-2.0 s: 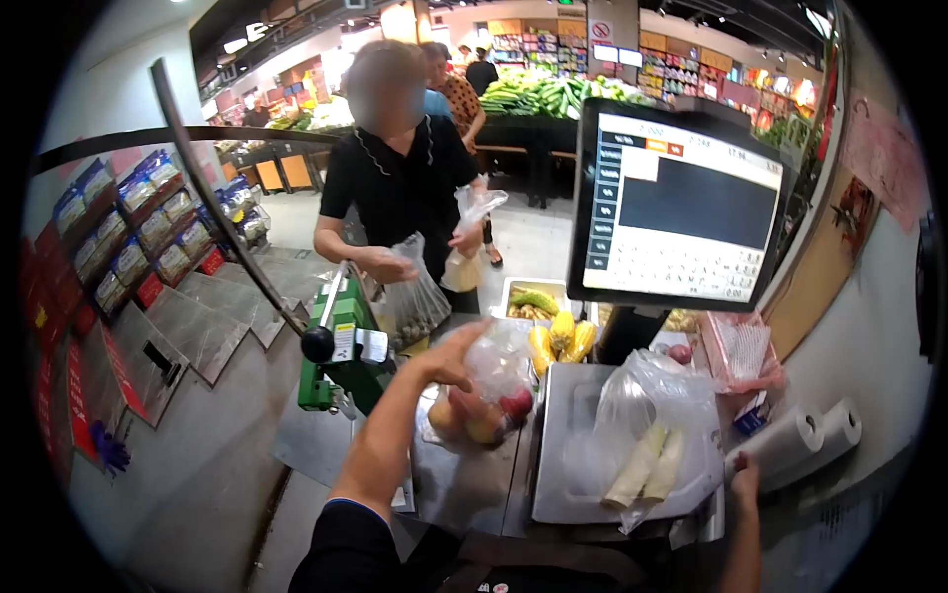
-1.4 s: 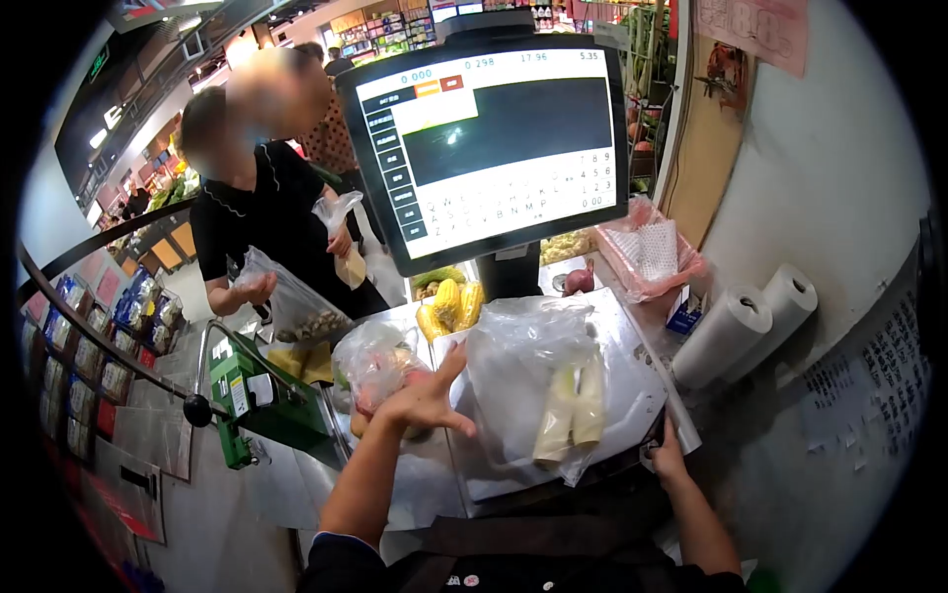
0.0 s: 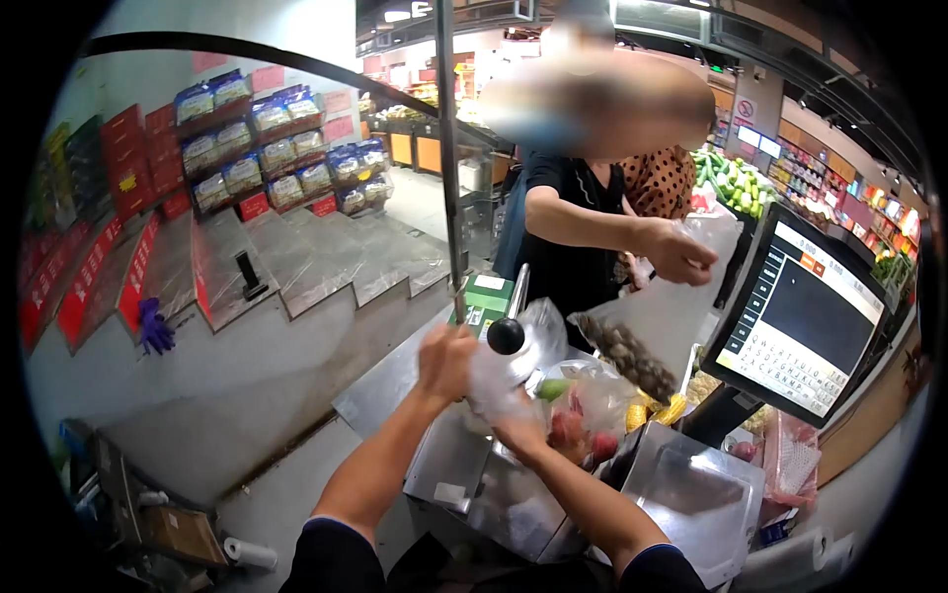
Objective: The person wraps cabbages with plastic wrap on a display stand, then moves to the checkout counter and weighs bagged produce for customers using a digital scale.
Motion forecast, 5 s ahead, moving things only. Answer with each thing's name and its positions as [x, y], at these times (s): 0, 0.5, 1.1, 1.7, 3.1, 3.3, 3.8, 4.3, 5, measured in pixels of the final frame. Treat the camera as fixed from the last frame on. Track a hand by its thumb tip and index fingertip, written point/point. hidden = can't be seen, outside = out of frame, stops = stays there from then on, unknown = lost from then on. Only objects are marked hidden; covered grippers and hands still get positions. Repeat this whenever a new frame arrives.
clear bag of pale vegetable stalks: [504, 378] [432, 322] [508, 396] [551, 416] [492, 415] stops
clear bag of small brown produce: [640, 341] [640, 341] [640, 341] [640, 341] [731, 505] [742, 498] [624, 385] [557, 365] [731, 435]
left hand: [480, 358]/[473, 353] [445, 355]/[440, 343] [524, 357]/[516, 358] [555, 444]/[548, 409] [717, 509]/[715, 482] [734, 495]/[730, 498] [626, 357]/[631, 351] [554, 383]/[546, 378] [702, 495]/[720, 476]
right hand: [489, 409]/[508, 383] [461, 527]/[455, 504] [662, 551]/[673, 539] [775, 328]/[808, 297] outside [693, 576]/[714, 572] [702, 487]/[716, 475] [749, 581]/[765, 581] unknown

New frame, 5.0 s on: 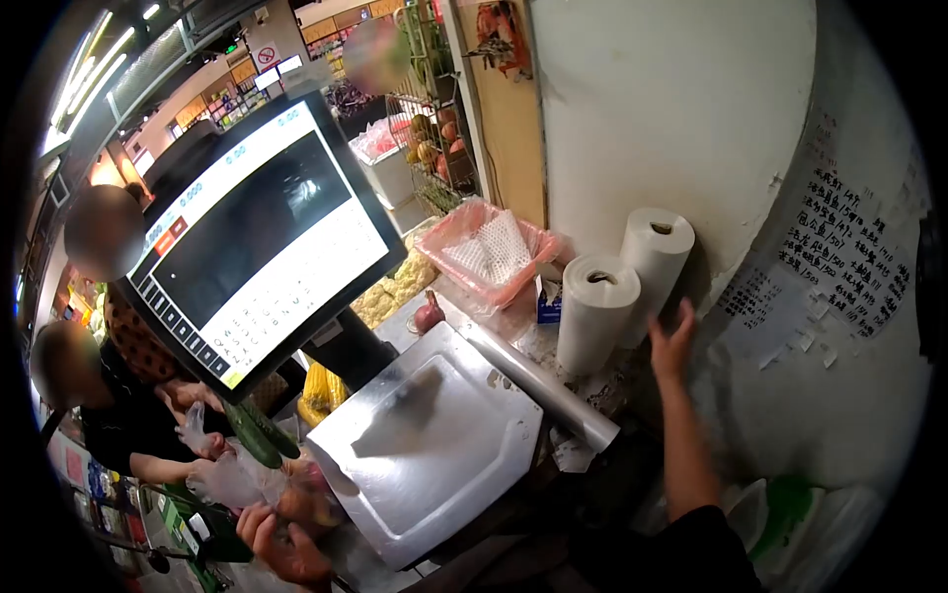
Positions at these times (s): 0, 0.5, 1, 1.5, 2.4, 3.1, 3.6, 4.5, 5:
white roll of plastic bags: [652, 267] [652, 267] [656, 262] [659, 261] [660, 246] [651, 260] stops
thin clear plastic bag: hidden hidden hidden hidden hidden [699, 410] [383, 488] [359, 469] [276, 472]
left hand: [298, 527]/[271, 516] [648, 270]/[651, 229] [671, 252]/[676, 229] [671, 250]/[676, 229] [669, 256]/[678, 229] [704, 421]/[696, 358] [349, 495]/[349, 498] [290, 496]/[291, 476] [210, 461]/[204, 441]
right hand: [643, 319]/[679, 301] [662, 286]/[676, 286] [684, 284]/[689, 279] [685, 267]/[692, 252] [683, 288]/[682, 271] [716, 405]/[707, 414] [361, 493]/[367, 480] [315, 426]/[309, 429] [219, 403]/[215, 395]

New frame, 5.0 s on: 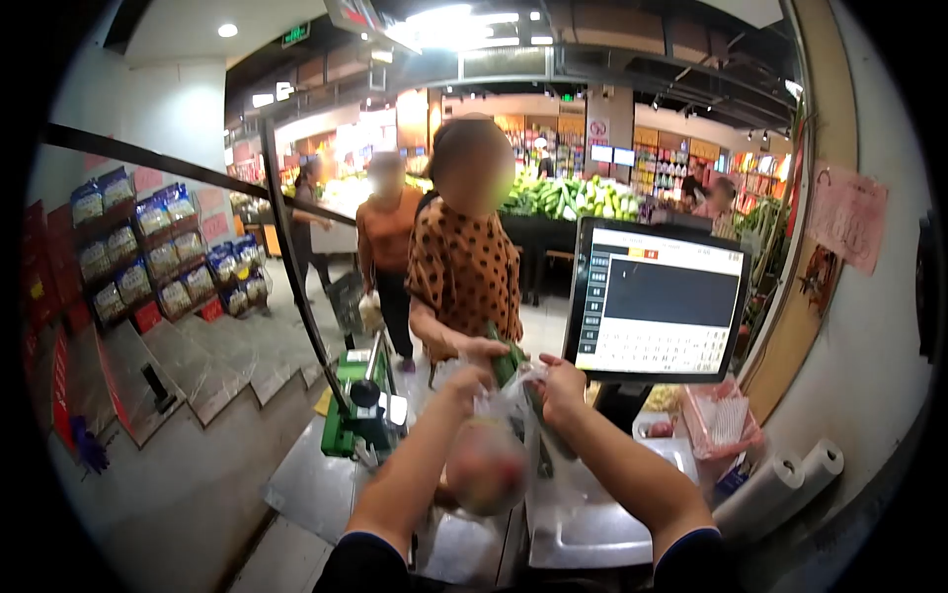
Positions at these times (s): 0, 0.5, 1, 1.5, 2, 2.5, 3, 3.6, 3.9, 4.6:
thin clear plastic bag: [515, 437] [583, 437] [633, 474] [624, 494] [614, 494] [614, 494] [614, 494] [633, 499] [662, 474] [597, 492]
pair of green cucumbers: [526, 393] [545, 398] [611, 502] [626, 509] [610, 522] [610, 522] [610, 522] [620, 518] [602, 522] [556, 528]
left hand: [490, 387]/[495, 371] [524, 414]/[527, 369] [572, 502]/[595, 468] [529, 510]/[529, 493] [493, 515]/[491, 505] [454, 514]/[455, 508] [482, 501]/[485, 494] [608, 464]/[620, 444] [646, 512]/[686, 479] [560, 483]/[583, 497]
right hand: [551, 364]/[546, 356] [662, 346]/[653, 332] [681, 360]/[667, 352] [581, 524]/[588, 488] [615, 300]/[634, 271] [739, 476]/[719, 479] [716, 526]/[698, 523] [690, 561]/[713, 546] [670, 491]/[704, 459] [659, 468]/[706, 449]

